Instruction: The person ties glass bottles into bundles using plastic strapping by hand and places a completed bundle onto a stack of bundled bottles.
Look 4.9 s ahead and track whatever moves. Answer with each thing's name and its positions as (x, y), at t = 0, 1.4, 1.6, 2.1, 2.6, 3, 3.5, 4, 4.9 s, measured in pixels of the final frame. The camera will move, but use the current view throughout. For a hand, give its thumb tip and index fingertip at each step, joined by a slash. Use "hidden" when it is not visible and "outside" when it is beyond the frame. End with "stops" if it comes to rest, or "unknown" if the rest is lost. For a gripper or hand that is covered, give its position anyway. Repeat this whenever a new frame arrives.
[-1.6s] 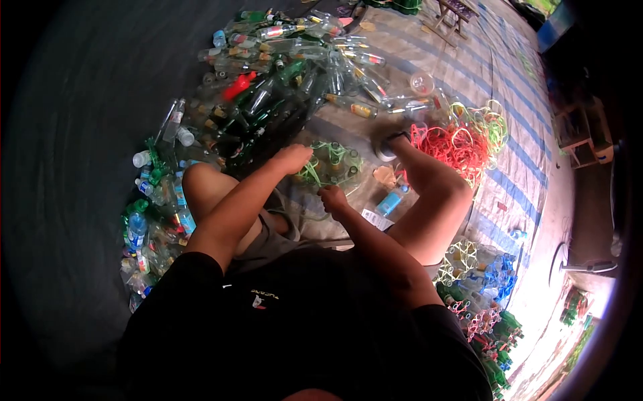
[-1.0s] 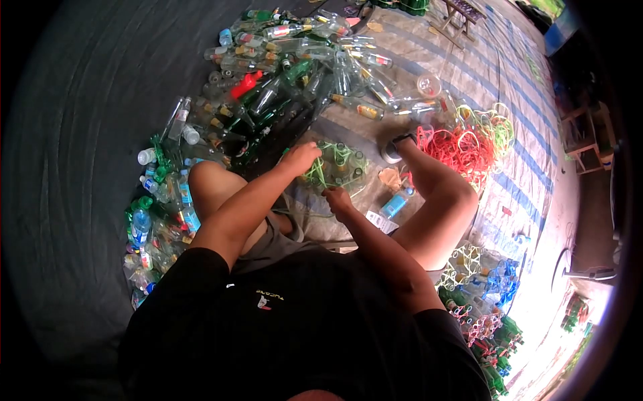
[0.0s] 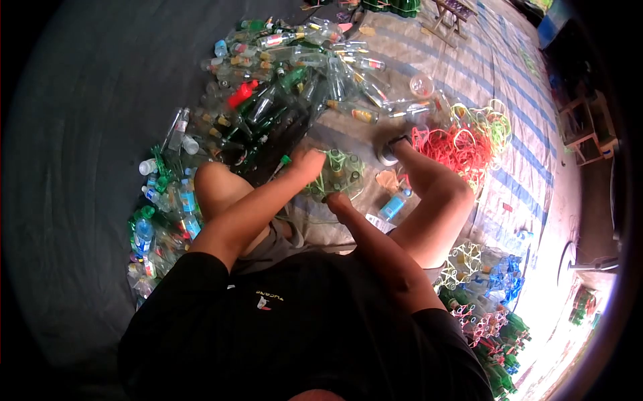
bundle of clear glass bottles tied with green strapping: (337, 174) (323, 174) (322, 174) (323, 175) (325, 174) (324, 173) (326, 172) (330, 171) (341, 175)
left hand: (318, 165)/(318, 162) (315, 184)/(317, 185) (316, 186)/(318, 185) (316, 188)/(318, 179) (313, 190)/(311, 187) (327, 187)/(328, 183) (339, 196)/(342, 196) (331, 186)/(331, 184) (324, 173)/(321, 171)
right hand: (322, 201)/(322, 201) (334, 180)/(338, 183) (336, 176)/(343, 177) (341, 185)/(342, 191) (338, 193)/(339, 196) (335, 197)/(335, 200) (343, 196)/(345, 201) (346, 196)/(348, 200) (339, 190)/(339, 193)

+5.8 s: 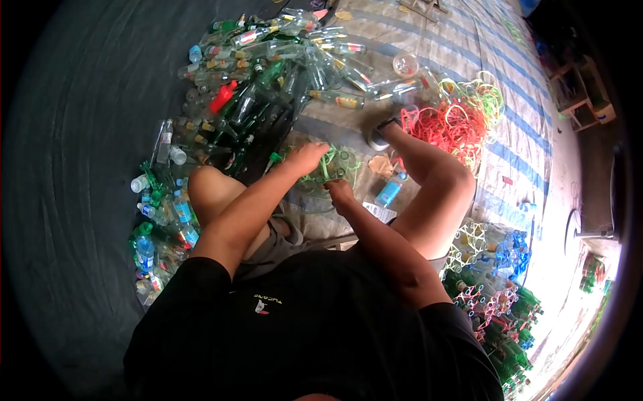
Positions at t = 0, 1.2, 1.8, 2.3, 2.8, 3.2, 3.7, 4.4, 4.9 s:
bundle of clear glass bottles tied with green strapping: (328, 168) (327, 170) (322, 171) (315, 172) (314, 169) stops
left hand: (320, 153)/(322, 152) (328, 158)/(330, 154) (325, 187)/(320, 182) (324, 187)/(326, 179) (321, 182)/(325, 175) (291, 180)/(297, 179) (259, 213)/(256, 211) (270, 208)/(268, 210) (263, 210)/(267, 208)
right hand: (326, 184)/(325, 187) (328, 196)/(327, 191) (341, 208)/(329, 201) (340, 189)/(342, 189) (340, 169)/(348, 171) stops

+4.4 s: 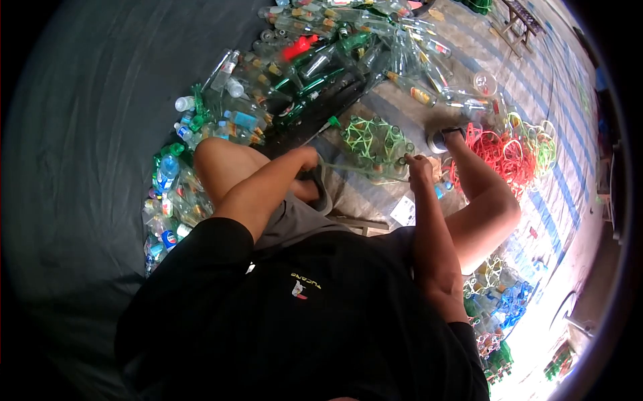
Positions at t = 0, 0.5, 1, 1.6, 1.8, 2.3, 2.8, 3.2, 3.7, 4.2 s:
left hand: (315, 168)/(312, 169) (306, 168)/(310, 167) (295, 174)/(295, 173) (308, 149)/(309, 152) (310, 153)/(311, 156) (307, 140)/(308, 144) (376, 162)/(375, 158) (401, 169)/(399, 163) (382, 178)/(382, 175) (384, 181)/(384, 180)
right hand: (405, 154)/(407, 159) (406, 154)/(407, 160) (406, 152)/(407, 159) (406, 150)/(407, 157) (406, 150)/(407, 157) (405, 151)/(407, 158) (405, 155)/(406, 160) (403, 162)/(403, 164) (387, 180)/(387, 176) (386, 184)/(387, 187)

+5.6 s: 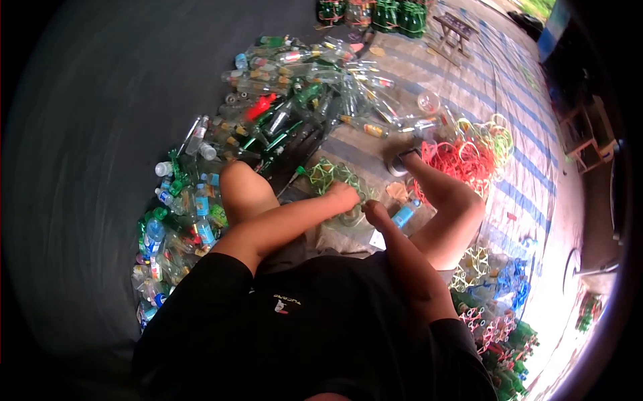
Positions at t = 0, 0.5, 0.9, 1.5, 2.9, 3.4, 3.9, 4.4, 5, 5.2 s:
left hand: (349, 207)/(349, 201) (343, 196)/(342, 193) (342, 185)/(341, 186) (345, 179)/(346, 179) (346, 217)/(348, 203) (342, 215)/(342, 213) (353, 202)/(346, 204) (349, 199)/(348, 198) stops
right hand: (360, 207)/(364, 209) (357, 205)/(360, 210) (356, 208)/(357, 212) (357, 206)/(359, 209) (361, 216)/(365, 217) (349, 200)/(354, 199) (352, 193)/(356, 196) (359, 192)/(358, 193) (362, 193)/(361, 194) (361, 197)/(359, 195)

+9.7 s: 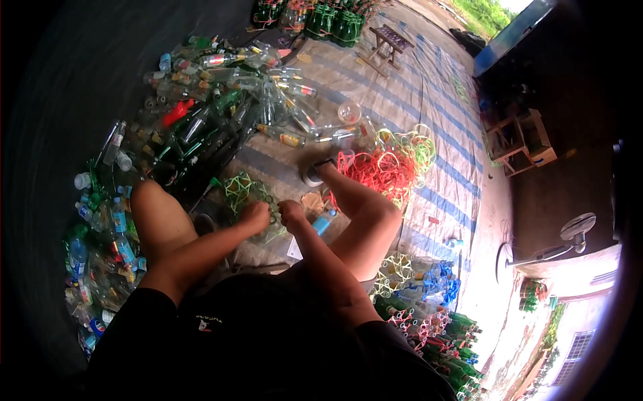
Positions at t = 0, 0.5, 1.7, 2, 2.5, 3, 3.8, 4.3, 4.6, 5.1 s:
bundle of clear glass bottles tied with green strapping: (251, 198) (251, 200) (259, 199) (259, 199) (262, 201) (261, 199) (253, 205) (266, 203) (272, 205) (259, 218)
left hand: (267, 214)/(265, 216) (267, 216)/(266, 216) (275, 226)/(273, 214) (274, 228)/(274, 217) (268, 233)/(269, 219) (267, 231)/(268, 219) (248, 198)/(249, 183) (252, 212)/(262, 185) (254, 210)/(263, 185) (254, 230)/(244, 204)
right hand: (275, 208)/(276, 208) (284, 215)/(284, 216) (283, 227)/(283, 227) (283, 228)/(283, 228) (276, 237)/(276, 237) (278, 237)/(278, 237) (274, 234)/(278, 235) (265, 229)/(268, 229) (262, 228)/(262, 227) (262, 227)/(264, 225)

